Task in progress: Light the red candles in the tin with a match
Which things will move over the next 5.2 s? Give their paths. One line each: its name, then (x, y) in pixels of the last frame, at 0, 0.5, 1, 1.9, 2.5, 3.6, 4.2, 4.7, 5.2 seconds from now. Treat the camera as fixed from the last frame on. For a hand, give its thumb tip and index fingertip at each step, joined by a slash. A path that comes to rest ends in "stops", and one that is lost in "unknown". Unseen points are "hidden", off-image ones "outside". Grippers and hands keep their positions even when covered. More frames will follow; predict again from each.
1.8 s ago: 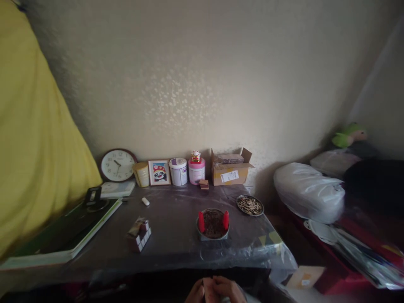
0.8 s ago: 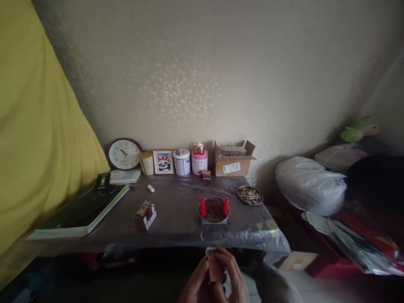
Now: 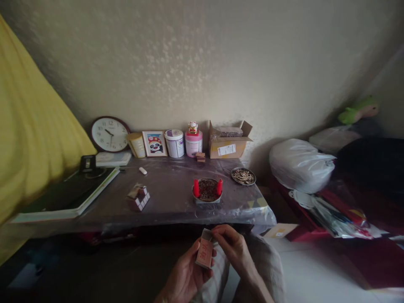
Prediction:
pinkish-brown matchbox: (205, 251) (201, 252) (203, 256) (199, 248) (194, 241) (201, 234) (207, 233) (206, 225) (206, 222)
wooden match: hidden hidden hidden hidden hidden hidden (234, 219) (213, 221) (210, 221)
left hand: (199, 241)/(209, 242) (199, 243)/(209, 245) (199, 244)/(206, 240) (196, 235)/(201, 224) (192, 228)/(197, 218) (199, 238)/(198, 222) (200, 233)/(202, 225) (201, 225)/(204, 220) (201, 221)/(204, 216)
right hand: (215, 233)/(213, 237) (212, 236)/(207, 241) (212, 238)/(208, 246) (208, 234)/(203, 240) (208, 230)/(206, 225) (206, 248)/(207, 228) (239, 222)/(237, 217) (220, 225)/(218, 223) (216, 227)/(213, 225)

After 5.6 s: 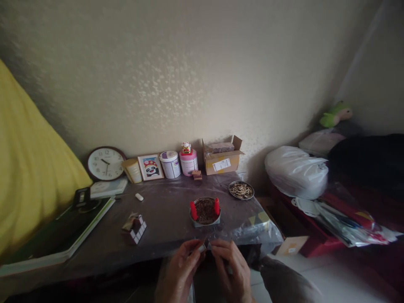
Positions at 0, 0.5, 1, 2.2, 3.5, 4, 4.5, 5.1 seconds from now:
pinkish-brown matchbox: (204, 247) (207, 249) (207, 246) (208, 246) (190, 256) (188, 256) stops
wooden match: (209, 246) (211, 247) (220, 241) (214, 241) (231, 218) (230, 212) (225, 206) (222, 201)
left hand: (198, 249)/(202, 242) (202, 250)/(205, 243) (202, 247)/(205, 242) (204, 247)/(206, 241) (185, 255)/(188, 251) (183, 256)/(187, 252) (181, 255)/(185, 252) (180, 254)/(184, 250)
right hand: (217, 254)/(211, 252) (219, 257)/(213, 254) (228, 255)/(222, 252) (224, 251)/(221, 252) (238, 221)/(237, 225) (235, 215)/(234, 217) (230, 207)/(229, 208) (226, 202)/(227, 203)

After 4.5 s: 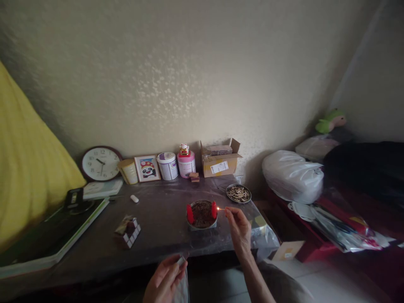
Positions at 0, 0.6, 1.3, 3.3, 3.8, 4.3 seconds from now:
pinkish-brown matchbox: (181, 262) (181, 260) (180, 259) hidden (198, 268) (203, 272)
wooden match: (222, 210) (219, 204) (217, 202) (238, 189) hidden hidden
right hand: (227, 211)/(225, 212) (223, 205)/(223, 207) (221, 204)/(220, 205) (239, 189)/(241, 188) (203, 278)/(201, 256) (210, 285)/(205, 262)

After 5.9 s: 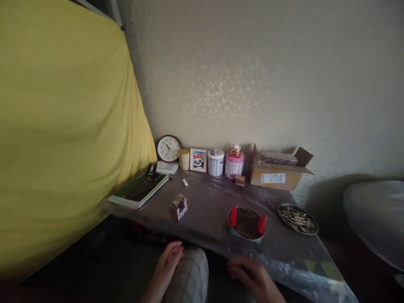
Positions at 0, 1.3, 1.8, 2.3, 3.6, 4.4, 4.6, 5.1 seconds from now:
pinkish-brown matchbox: hidden hidden hidden (177, 197) (222, 269) (217, 270) (216, 281) (217, 286)
right hand: (233, 266)/(229, 273) (179, 204)/(177, 207) (175, 204)/(177, 208) (179, 196)/(180, 201) (227, 283)/(226, 269) (233, 277)/(229, 271) (230, 275)/(223, 275) (230, 283)/(225, 285)

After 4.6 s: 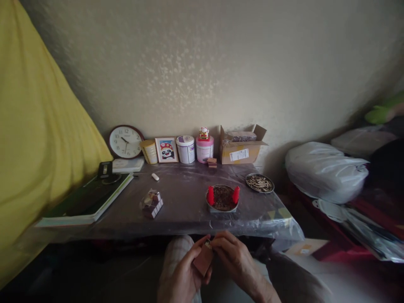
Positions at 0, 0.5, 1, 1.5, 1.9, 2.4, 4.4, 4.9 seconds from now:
pinkish-brown matchbox: (204, 258) (205, 262) (205, 268) (206, 268) (206, 268) (206, 264) (216, 256) (223, 264)
wooden match: hidden hidden hidden hidden (217, 259) (218, 250) hidden (230, 265)
left hand: (201, 245)/(209, 237) (201, 246)/(212, 242) (203, 250)/(214, 250) (202, 252)/(215, 250) (202, 251)/(215, 248) (200, 248)/(212, 244) (211, 254)/(212, 248) (217, 269)/(216, 253)
right hand: (216, 247)/(209, 250) (217, 254)/(212, 258) (220, 262)/(217, 265) (220, 260)/(217, 264) (222, 258)/(221, 259) (222, 249)/(227, 250) (225, 258)/(222, 255) (236, 268)/(230, 264)

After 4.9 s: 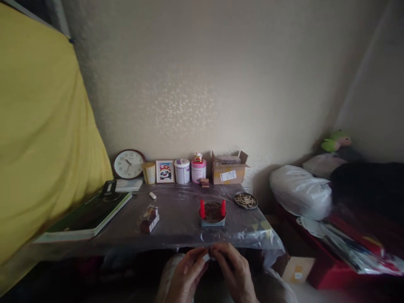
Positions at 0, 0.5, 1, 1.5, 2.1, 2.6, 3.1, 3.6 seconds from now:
pinkish-brown matchbox: (208, 255) (213, 243) (215, 233) (212, 228) (213, 222) (207, 227) (199, 233) (196, 235)
wooden match: (212, 252) (217, 239) (218, 228) (216, 224) (221, 221) (235, 212) (233, 208) (230, 206)
left hand: (202, 257)/(203, 249) (209, 243)/(210, 235) (211, 235)/(211, 229) (210, 228)/(210, 225) (211, 221)/(213, 220) (202, 226)/(205, 226) (193, 232)/(195, 232) (190, 233)/(192, 233)
right hand: (216, 253)/(212, 252) (224, 242)/(220, 240) (224, 234)/(220, 232) (224, 229)/(220, 226) (228, 228)/(224, 223) (239, 214)/(238, 216) (238, 211)/(237, 212) (234, 208)/(234, 209)

